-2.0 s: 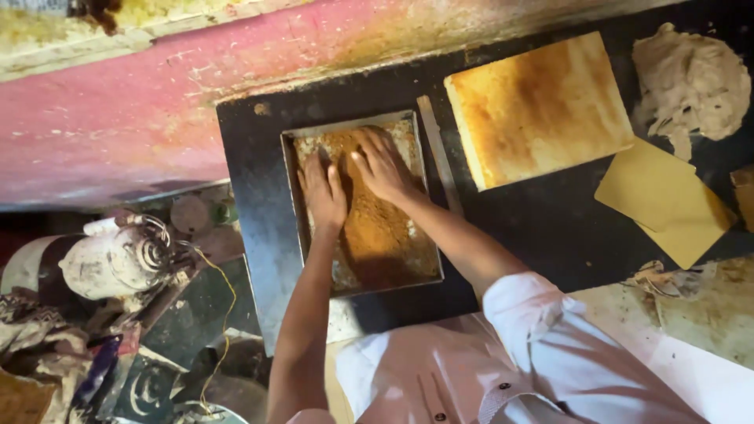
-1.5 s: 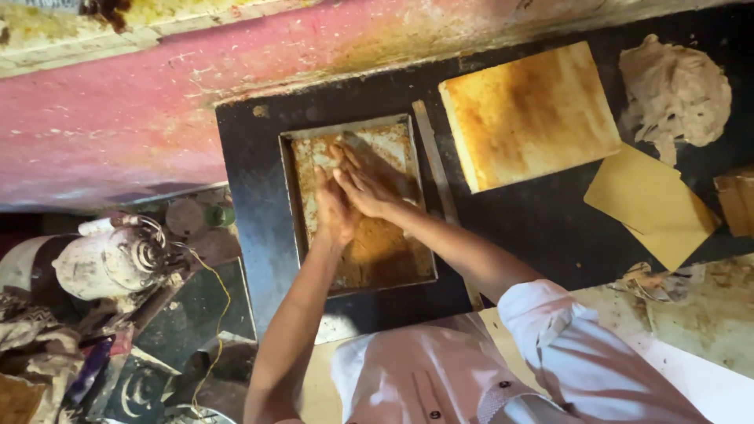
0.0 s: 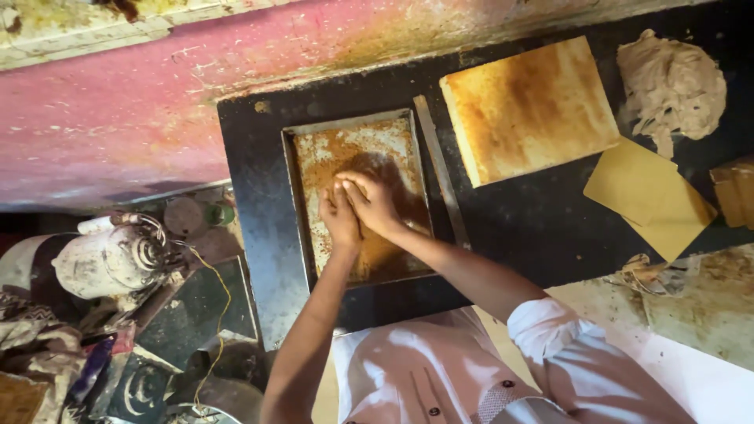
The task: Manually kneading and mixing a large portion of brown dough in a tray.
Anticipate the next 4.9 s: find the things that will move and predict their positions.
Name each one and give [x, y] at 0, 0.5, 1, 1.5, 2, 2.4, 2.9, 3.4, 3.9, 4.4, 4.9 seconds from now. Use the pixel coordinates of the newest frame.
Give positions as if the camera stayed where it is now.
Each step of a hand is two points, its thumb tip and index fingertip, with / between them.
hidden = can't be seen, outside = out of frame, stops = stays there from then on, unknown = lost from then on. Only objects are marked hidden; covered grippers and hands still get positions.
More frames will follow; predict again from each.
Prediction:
left hand: [339, 186]/[343, 184] [319, 182]/[342, 168] [309, 168]/[334, 161] [315, 197]/[323, 190] [307, 181]/[332, 162] [311, 170]/[351, 165] [342, 145]/[337, 134] [356, 186]/[378, 173] [346, 190]/[372, 171] [324, 189]/[360, 170] [359, 194]/[356, 182]
right hand: [345, 184]/[338, 174] [336, 197]/[328, 175] [348, 217]/[341, 183] [341, 238]/[331, 232] [336, 198]/[326, 184] [345, 216]/[341, 178] [388, 223]/[414, 191] [376, 193]/[376, 166] [369, 210]/[360, 175] [356, 222]/[342, 177] [384, 196]/[386, 172]

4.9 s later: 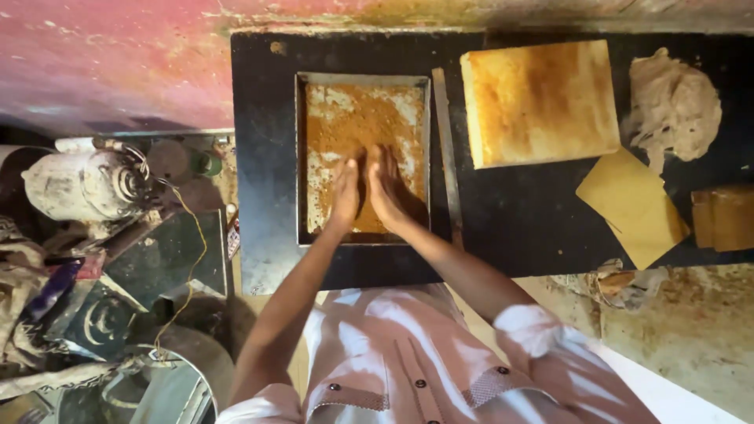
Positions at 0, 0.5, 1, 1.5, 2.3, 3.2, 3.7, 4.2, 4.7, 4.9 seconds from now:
rectangular metal tray of brown crumbs: [363, 159] [363, 159] [363, 159] [363, 159] [363, 159] [363, 159] [363, 159] [297, 104] stops
left hand: [348, 160]/[346, 150] [331, 146]/[361, 145] [319, 126]/[357, 126] [343, 111]/[339, 100] [324, 121]/[354, 121] [333, 133]/[338, 104] [292, 167]/[263, 134] [247, 127]/[233, 108] [421, 179]/[418, 143] [421, 171]/[406, 144]
right hand: [373, 165]/[379, 146] [345, 181]/[334, 154] [340, 152]/[358, 141] [369, 104]/[371, 93] [344, 145]/[348, 121] [350, 123]/[337, 119] [381, 177]/[399, 161] [365, 151]/[372, 136] [441, 160]/[409, 146] [536, 168]/[502, 149]

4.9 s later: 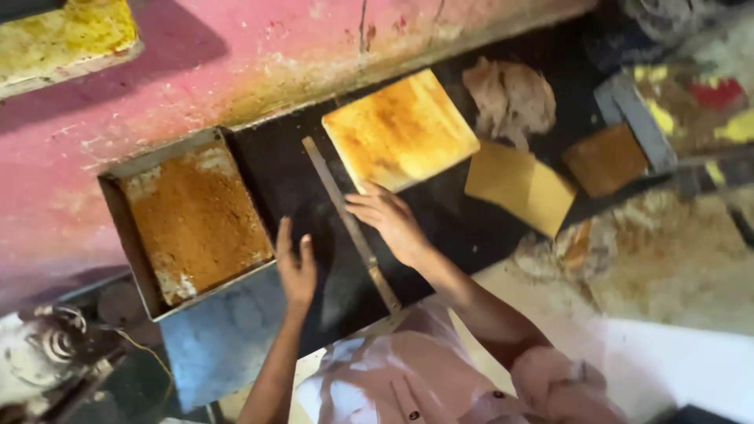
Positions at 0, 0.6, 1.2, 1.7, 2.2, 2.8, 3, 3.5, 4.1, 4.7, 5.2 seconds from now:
rectangular metal tray of brown crumbs: [188, 224] [227, 220] [439, 99] [436, 96] [385, 127] [161, 214] [154, 203] stops
long knife with wooden handle: [351, 224] [351, 224] [351, 224] [349, 216] [254, 300] [150, 333] [193, 268] [412, 177] [377, 212] [375, 103] [431, 164]
left hand: [306, 238]/[284, 221] [262, 270]/[230, 282] [393, 155]/[377, 133] [410, 219]/[377, 205] [304, 314]/[267, 310] [209, 370]/[165, 367] [238, 320]/[200, 309] [358, 265]/[344, 246] [289, 366]/[260, 355] [323, 324]/[315, 305] [350, 308]/[338, 294]
right hand: [386, 196]/[361, 189] [472, 149]/[452, 153] [509, 84]/[503, 83] [493, 52]/[485, 57] [436, 86]/[427, 100] [225, 168]/[226, 161] [241, 178]/[248, 163] [405, 178]/[409, 162] [379, 213]/[379, 198] [390, 124]/[380, 108] [431, 184]/[418, 168]

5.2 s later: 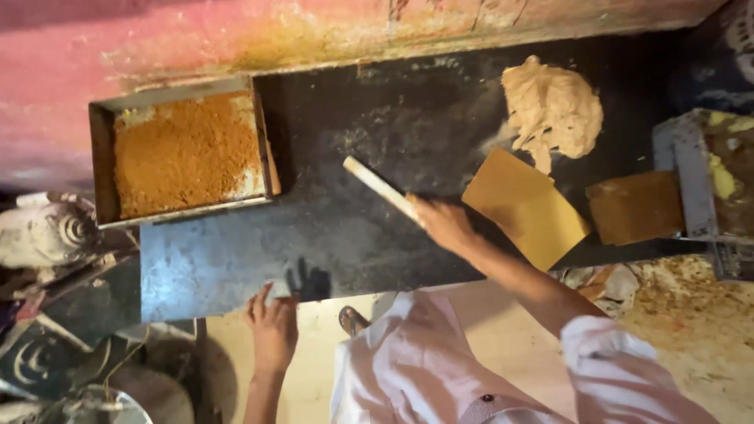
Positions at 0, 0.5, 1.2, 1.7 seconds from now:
long knife with wooden handle: [406, 207] [426, 250] stops
left hand: [299, 305]/[294, 290] [555, 326]/[598, 329] outside outside
right hand: [415, 220]/[408, 202] [480, 155]/[482, 150] [540, 117]/[546, 119] [519, 77]/[504, 97]

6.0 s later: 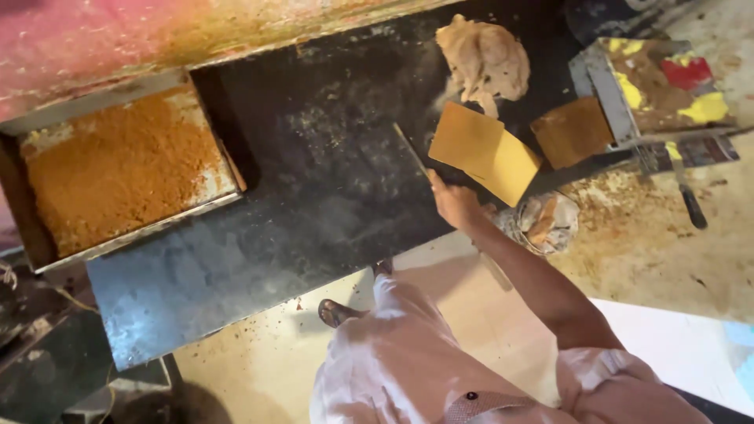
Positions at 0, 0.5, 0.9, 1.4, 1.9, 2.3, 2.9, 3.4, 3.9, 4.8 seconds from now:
long knife with wooden handle: [448, 198] [500, 237] [534, 217] [539, 199] [543, 194] [533, 201] [484, 173] [408, 129] [437, 142] [165, 336]
square gold cake board: [467, 139] [467, 139] [476, 148] [511, 161] [502, 166] [499, 172] [428, 167] [159, 98] [154, 80] [154, 80]
square gold cake board: [507, 171] [507, 171] [511, 174] [520, 171] [515, 148] [511, 155] [435, 178] [188, 119] [276, 172] [250, 191]
right hand: [430, 190]/[427, 168] [488, 220]/[489, 214] [520, 197]/[532, 190] [518, 190]/[525, 194] [523, 185]/[530, 183] [515, 188]/[524, 183] [462, 181]/[458, 163] [399, 155]/[401, 143] [420, 157]/[422, 155] [182, 361]/[180, 359]

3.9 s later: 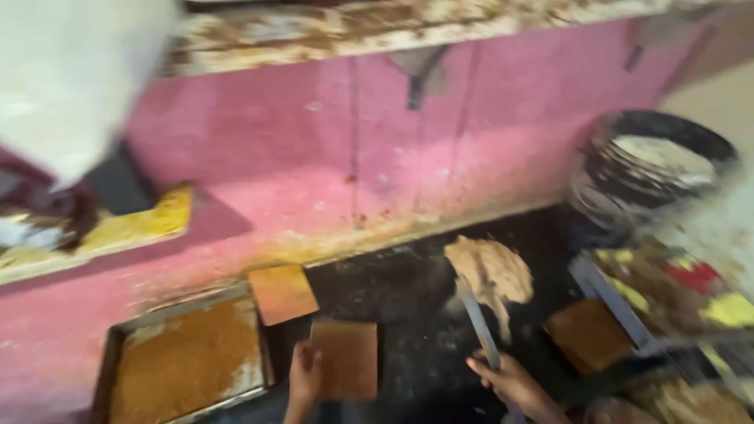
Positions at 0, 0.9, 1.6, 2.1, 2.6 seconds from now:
long knife with wooden handle: [490, 351] outside outside outside [535, 389]
square gold cake board: [344, 360] [322, 380] [322, 380] [322, 380] [355, 377]
left hand: [316, 354]/[309, 344] outside unknown
right hand: [473, 365]/[476, 362] outside outside outside [543, 411]/[542, 387]

